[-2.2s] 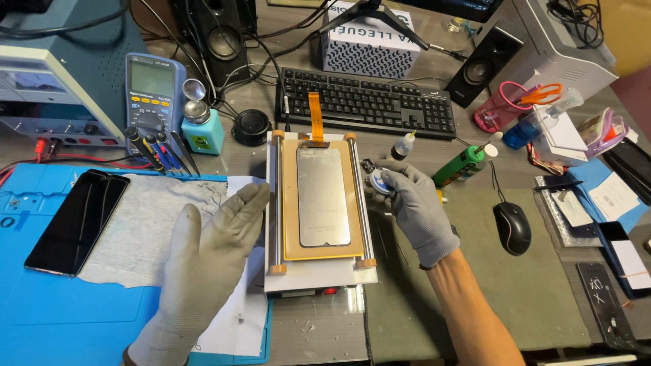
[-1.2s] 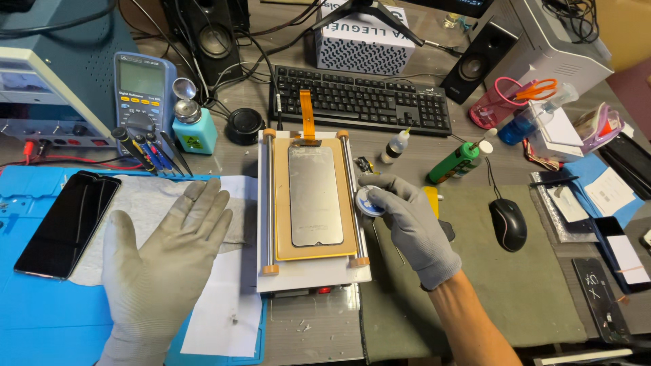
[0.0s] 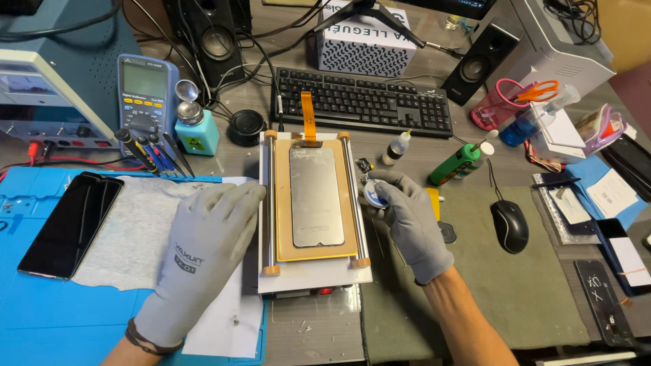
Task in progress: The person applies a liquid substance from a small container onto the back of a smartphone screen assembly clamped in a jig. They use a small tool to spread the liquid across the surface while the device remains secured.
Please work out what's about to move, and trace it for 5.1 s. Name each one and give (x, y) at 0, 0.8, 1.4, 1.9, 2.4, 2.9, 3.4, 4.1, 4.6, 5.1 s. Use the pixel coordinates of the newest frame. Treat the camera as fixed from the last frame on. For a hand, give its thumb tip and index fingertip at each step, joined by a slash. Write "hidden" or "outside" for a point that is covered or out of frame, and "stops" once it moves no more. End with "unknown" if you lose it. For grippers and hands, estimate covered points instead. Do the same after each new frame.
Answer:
small blue and white wire spool: (375, 193) (368, 200) (362, 205) (372, 193) (377, 184) (369, 192) (363, 199) (364, 197) (371, 190) (367, 190)
left hand: (251, 215)/(261, 189) (236, 206)/(239, 200) (213, 206)/(218, 200) (234, 192)/(242, 195) (248, 189)/(264, 195) (224, 193)/(232, 195) (217, 189)/(221, 193) (216, 186)/(223, 187) (216, 191)/(222, 189) (210, 190)/(221, 188)
right hand: (380, 183)/(372, 178) (370, 188)/(360, 184) (359, 196)/(348, 193) (373, 182)/(363, 178) (381, 174)/(377, 169) (369, 181)/(364, 175) (361, 185)/(365, 200) (360, 188)/(362, 191) (363, 195)/(366, 187) (366, 190)/(373, 200)

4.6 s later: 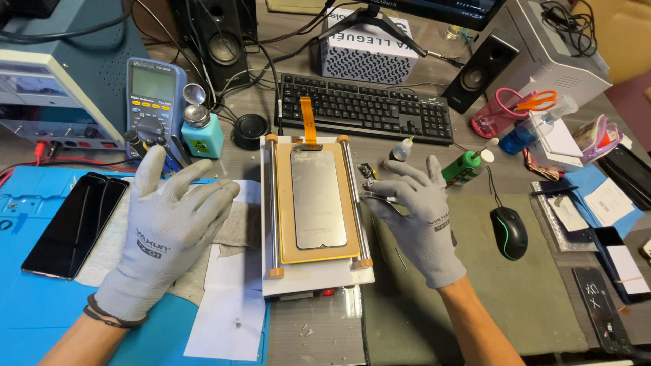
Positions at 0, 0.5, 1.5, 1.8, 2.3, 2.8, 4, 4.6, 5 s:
small blue and white wire spool: (376, 193) (372, 193) (373, 181) (375, 180) (378, 173) (380, 175) (367, 163) (381, 164) (370, 180)
left hand: (224, 192)/(231, 191) (218, 192)/(229, 190) (226, 186)/(233, 191) (232, 185)/(240, 189) (238, 189)/(248, 191) (234, 186)/(242, 186) (225, 182)/(241, 185) (239, 179)/(250, 181) (217, 172)/(229, 176)
right hand: (368, 198)/(371, 191) (371, 194)/(378, 203) (374, 185)/(378, 194) (375, 180)/(379, 188) (377, 174)/(380, 179) (380, 177)/(385, 189) (366, 163)/(370, 166) (379, 165)/(384, 171) (371, 186)/(377, 190)

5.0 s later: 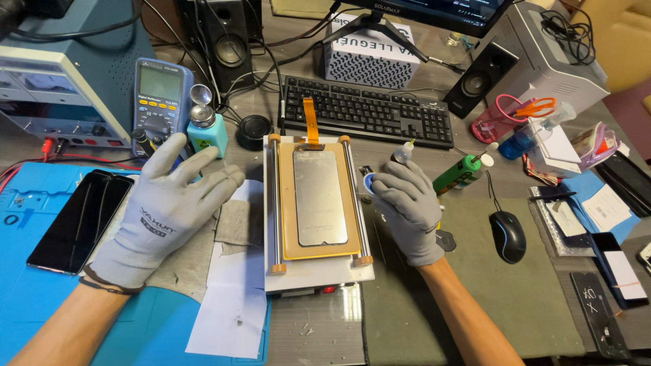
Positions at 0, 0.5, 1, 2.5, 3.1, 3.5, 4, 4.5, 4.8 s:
small blue and white wire spool: (372, 183) (362, 186) (363, 173) (377, 178) (364, 185) (362, 182) (372, 174) (383, 175) (391, 189)
left hand: (224, 171)/(235, 176) (216, 174)/(222, 173) (223, 161)/(228, 173) (236, 163)/(253, 169) (216, 163)/(229, 166) (221, 157)/(231, 164) (242, 154)/(253, 161) (263, 158)/(265, 167) (249, 155)/(268, 158)
right hand: (373, 189)/(379, 192) (364, 192)/(372, 199) (367, 179)/(371, 180) (378, 188)/(385, 178) (365, 190)/(370, 189) (362, 190)/(368, 182) (373, 183)/(377, 174) (382, 182)/(387, 174) (390, 197)/(396, 191)

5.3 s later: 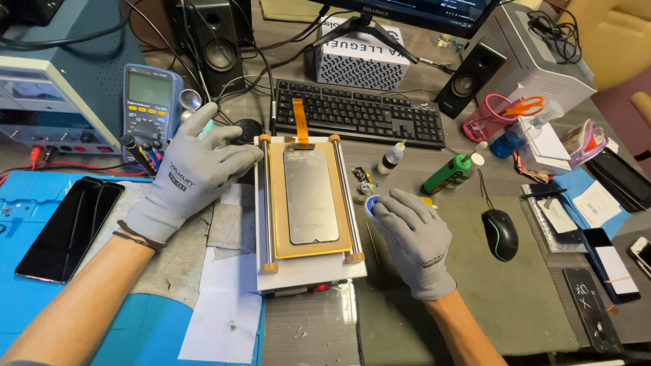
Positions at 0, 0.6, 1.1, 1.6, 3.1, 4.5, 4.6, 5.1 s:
small blue and white wire spool: (374, 206) (365, 208) (366, 213) (374, 232) (366, 222) (387, 246) (386, 244) (370, 226)
left hand: (238, 141)/(254, 151) (247, 139)/(256, 139) (249, 149)/(251, 147) (244, 157)/(263, 152) (244, 154)/(278, 137) (242, 184)/(287, 162) (242, 177)/(287, 159) (237, 167)/(282, 141)
right hand: (378, 209)/(380, 213) (369, 214)/(365, 212) (374, 221)/(368, 216) (379, 239)/(376, 237) (377, 230)/(368, 225) (389, 255)/(390, 253) (388, 254)/(387, 250) (379, 235)/(373, 232)

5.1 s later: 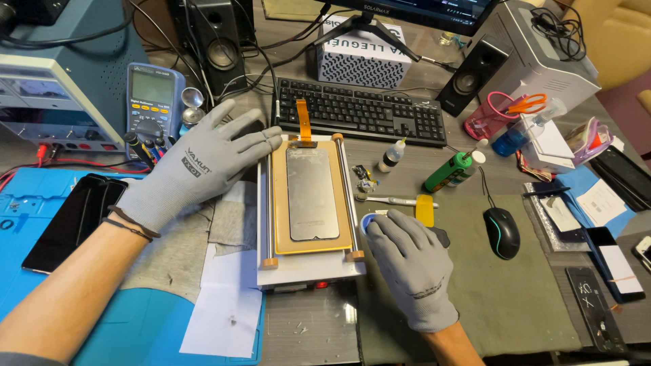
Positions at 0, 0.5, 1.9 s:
small blue and white wire spool: (370, 223) (363, 217) (399, 189)
left hand: (238, 164)/(282, 138) (245, 147)/(281, 128) (249, 187)/(277, 168)
right hand: (379, 232)/(373, 229) (370, 227)/(364, 221) (400, 194)/(400, 194)

